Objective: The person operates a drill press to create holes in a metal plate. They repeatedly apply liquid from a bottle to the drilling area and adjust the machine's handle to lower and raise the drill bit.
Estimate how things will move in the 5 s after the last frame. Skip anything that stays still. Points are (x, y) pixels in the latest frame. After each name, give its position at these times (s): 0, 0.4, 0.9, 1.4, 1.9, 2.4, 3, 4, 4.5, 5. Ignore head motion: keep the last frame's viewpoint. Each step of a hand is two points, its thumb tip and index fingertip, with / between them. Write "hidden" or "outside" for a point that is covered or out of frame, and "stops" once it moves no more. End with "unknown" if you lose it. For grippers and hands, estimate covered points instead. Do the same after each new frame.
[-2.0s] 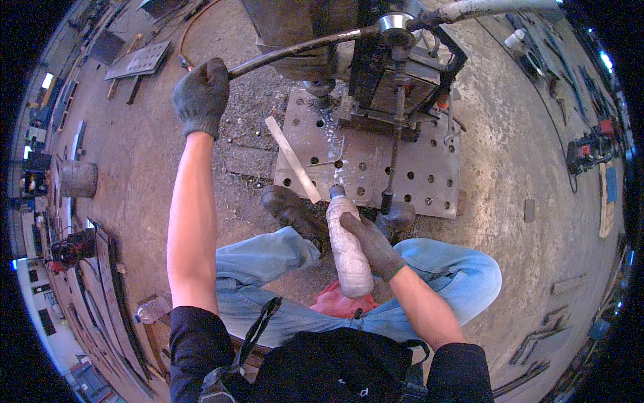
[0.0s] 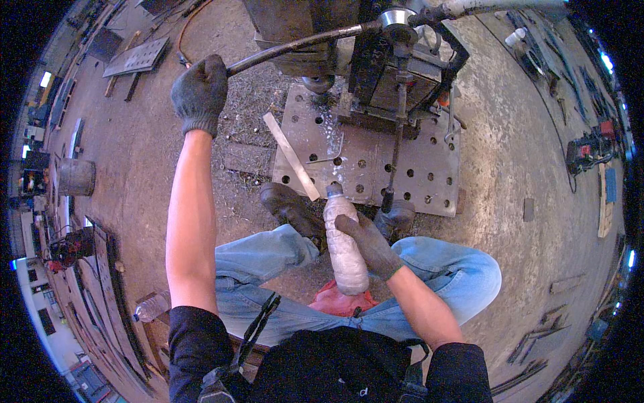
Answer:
right hand: (339, 218)/(333, 218) (343, 214)/(336, 223) (338, 221)/(334, 219) (331, 229)/(328, 220) (343, 213)/(337, 223) (344, 215)/(339, 221) (335, 224)/(333, 215) (349, 210)/(340, 225) (348, 211)/(342, 223) (339, 220)/(335, 220)

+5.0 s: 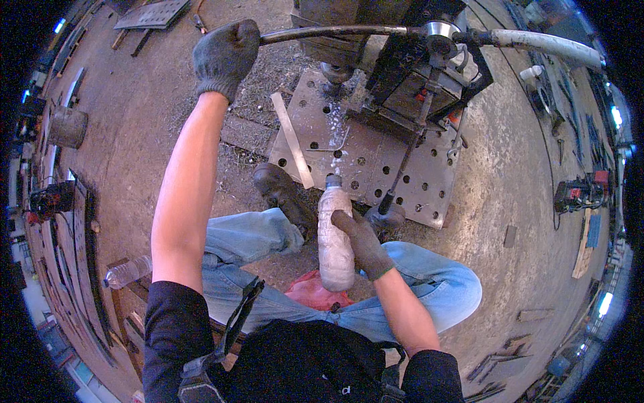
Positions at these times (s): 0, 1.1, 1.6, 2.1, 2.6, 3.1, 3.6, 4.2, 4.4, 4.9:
metal drill press feed handle: (353, 29) (354, 28) (352, 28) (340, 25) (342, 25) (352, 27) (361, 27) (361, 28) (361, 27) (367, 27)

